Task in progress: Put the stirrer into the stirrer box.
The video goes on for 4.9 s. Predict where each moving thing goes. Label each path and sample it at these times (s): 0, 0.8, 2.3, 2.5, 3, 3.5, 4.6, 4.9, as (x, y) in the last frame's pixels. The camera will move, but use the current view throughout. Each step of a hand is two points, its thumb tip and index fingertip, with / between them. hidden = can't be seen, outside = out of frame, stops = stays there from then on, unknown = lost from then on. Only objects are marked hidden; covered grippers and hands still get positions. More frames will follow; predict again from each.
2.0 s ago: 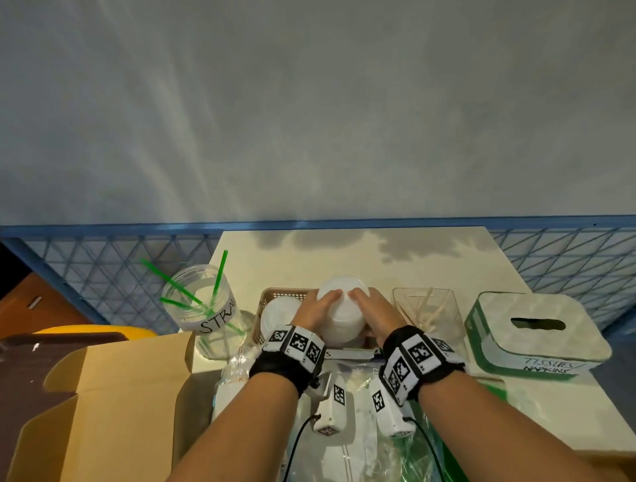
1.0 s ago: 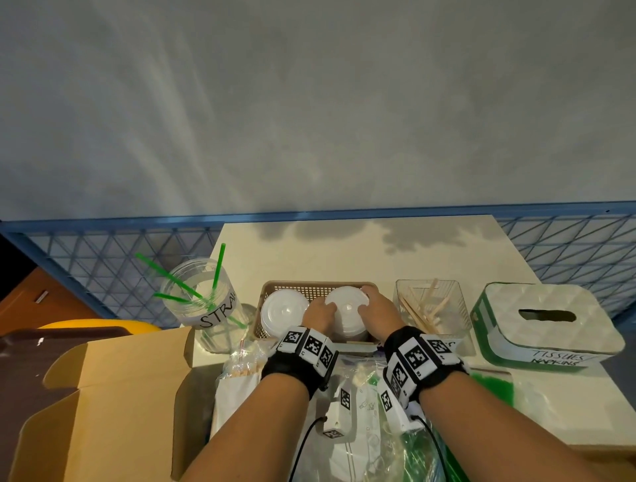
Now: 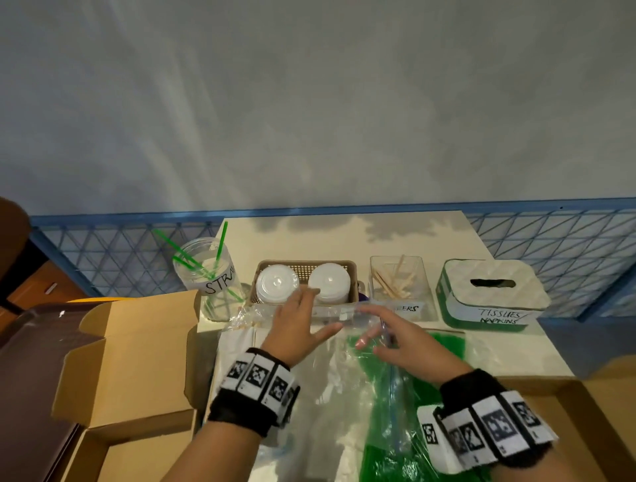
empty clear zip bag with white label: (336, 388) (312, 283) (329, 292) (338, 312) (344, 312) (354, 330) (388, 316) (375, 339)
left hand: (341, 322)/(320, 285) (259, 273)/(276, 276) (221, 226)/(233, 261) (332, 256)/(314, 226) (264, 221)/(266, 244) (353, 250)/(336, 212) (324, 316)/(331, 288) (305, 296)/(311, 294)
right hand: (368, 352)/(352, 308) (374, 309)/(366, 295) (407, 264)/(405, 280) (361, 278)/(370, 295) (410, 261)/(413, 284) (386, 272)/(399, 243) (456, 300)/(455, 277) (421, 385)/(435, 379)

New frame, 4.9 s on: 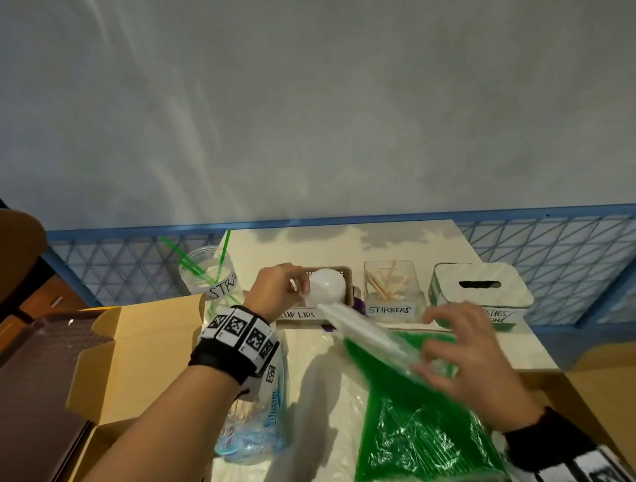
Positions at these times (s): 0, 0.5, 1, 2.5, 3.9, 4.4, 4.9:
empty clear zip bag with white label: (368, 335) (320, 380) (320, 362) hidden (302, 362) stops
clear zip bag of wooden stirrers: (253, 398) (253, 398) (253, 398) (304, 336) (408, 361) (366, 387) (359, 396)
left hand: (302, 295)/(308, 293) (311, 349)/(318, 322) (318, 413)/(323, 368) (336, 317)/(305, 305) (376, 393)/(377, 381) (349, 420)/(350, 396) (346, 431)/(313, 400)
right hand: (407, 369)/(419, 364) (284, 458)/(288, 421) (336, 420)/(337, 384) (300, 360)/(308, 322) (404, 273)/(425, 294) (373, 338)/(394, 307) (390, 372)/(383, 359)

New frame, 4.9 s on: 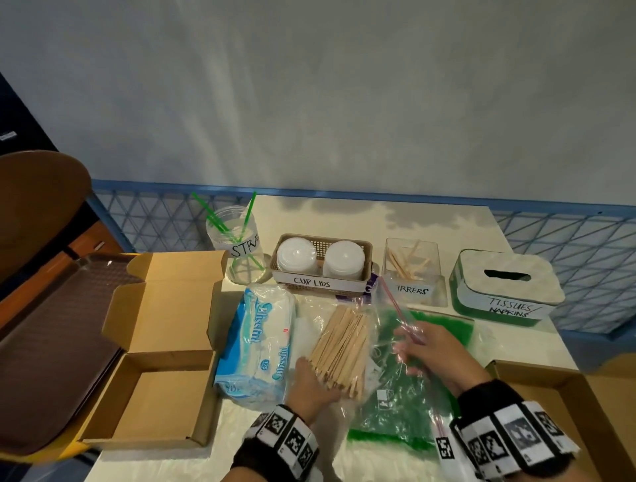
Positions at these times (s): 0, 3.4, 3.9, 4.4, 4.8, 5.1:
clear zip bag of wooden stirrers: (363, 363) (355, 347) (366, 350) (361, 352) (366, 353) (386, 357)
bundle of wooden stirrers: hidden hidden (375, 329) (390, 318) (438, 290) (468, 240)
left hand: (347, 395)/(319, 362) (345, 333)/(333, 332) unknown
right hand: (397, 346)/(392, 334) (352, 332)/(356, 332) (355, 331)/(359, 322) (372, 304)/(376, 295) (431, 261)/(431, 264) (457, 211)/(470, 206)

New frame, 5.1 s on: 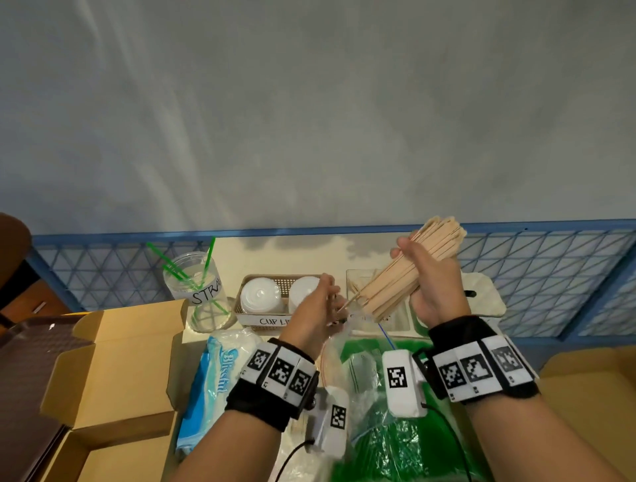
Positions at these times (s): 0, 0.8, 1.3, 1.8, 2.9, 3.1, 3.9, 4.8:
bundle of wooden stirrers: (409, 268) (372, 267) (399, 236) (389, 261) (416, 285) (412, 297) (401, 301) (399, 303)
few loose wooden stirrers: (365, 293) (365, 293) (365, 293) hidden (378, 281) (378, 280) (377, 274) (372, 274)
left hand: (327, 274)/(348, 289) (356, 282)/(385, 290) (357, 264)/(351, 247) (363, 291)/(361, 293) (382, 299)/(364, 292) (384, 295)/(369, 293) (380, 283)/(376, 292) (368, 279)/(367, 289)
right hand: (397, 242)/(406, 238) (347, 249)/(353, 240) (384, 219)/(389, 220) (377, 251)/(386, 244) (408, 264)/(415, 263) (403, 273)/(409, 272) (387, 282)/(390, 279) (385, 280)/(389, 279)

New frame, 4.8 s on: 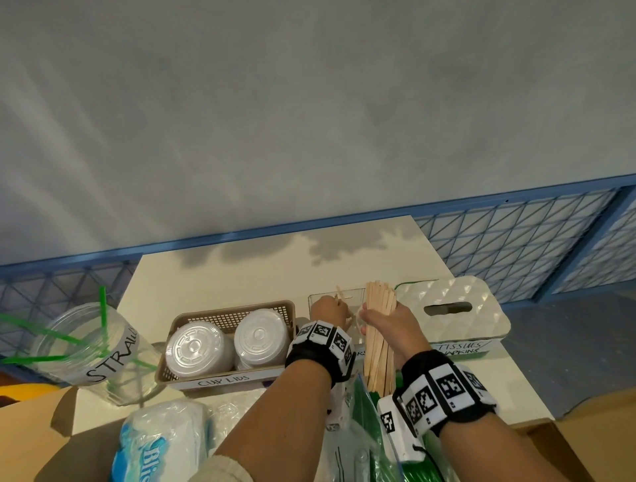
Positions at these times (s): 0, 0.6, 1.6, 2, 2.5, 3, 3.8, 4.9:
bundle of wooden stirrers: (380, 338) (379, 337) (381, 335) (378, 274) (352, 281) (340, 302) (335, 310) (335, 316)
few loose wooden stirrers: (342, 299) (338, 299) (356, 301) (345, 298) hidden hidden hidden hidden
left hand: (337, 303)/(338, 312) (345, 310)/(342, 315) (352, 317)/(350, 326) (339, 301)/(345, 312) (329, 288)/(329, 291) (318, 287)/(321, 283) (320, 290)/(316, 296) (332, 268)/(321, 258)
right hand: (359, 309)/(365, 303) (362, 311)/(364, 305) (360, 310)/(365, 300) (363, 248)/(372, 243) (337, 274)/(348, 265) (331, 288)/(332, 287) (335, 300)/(336, 312) (343, 308)/(349, 304)

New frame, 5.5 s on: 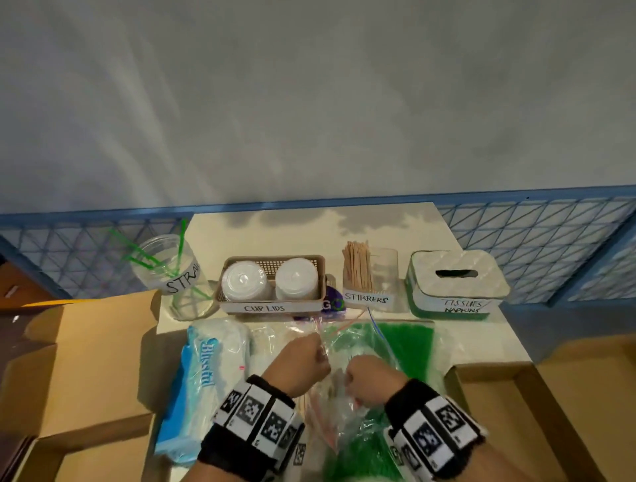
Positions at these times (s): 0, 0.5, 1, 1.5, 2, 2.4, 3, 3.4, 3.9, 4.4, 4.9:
clear zip bag of wooden stirrers: (336, 383) (310, 391) (298, 392) (310, 384) (317, 388) (314, 391) (311, 401) (308, 396) (334, 374) stops
bundle of wooden stirrers: hidden hidden hidden hidden (327, 356) (328, 353) (338, 341) (376, 293) (422, 230) (393, 255) (388, 251)
left hand: (327, 361)/(324, 359) (305, 365)/(292, 360) (285, 362)/(284, 368) (326, 352)/(300, 334) (310, 325)/(305, 313) (297, 315)/(319, 283) (289, 335)/(312, 302) (325, 304)/(324, 277) (315, 259)/(350, 289) (330, 260)/(375, 289) (341, 263)/(384, 293)
right hand: (352, 383)/(349, 388) (312, 383)/(312, 390) (300, 380)/(297, 385) (314, 366)/(307, 368) (314, 372)/(315, 374) (296, 357)/(312, 348) (315, 342)/(321, 326) (360, 273)/(363, 263) (403, 210)/(409, 201) (371, 239)/(381, 216) (360, 244)/(367, 220)

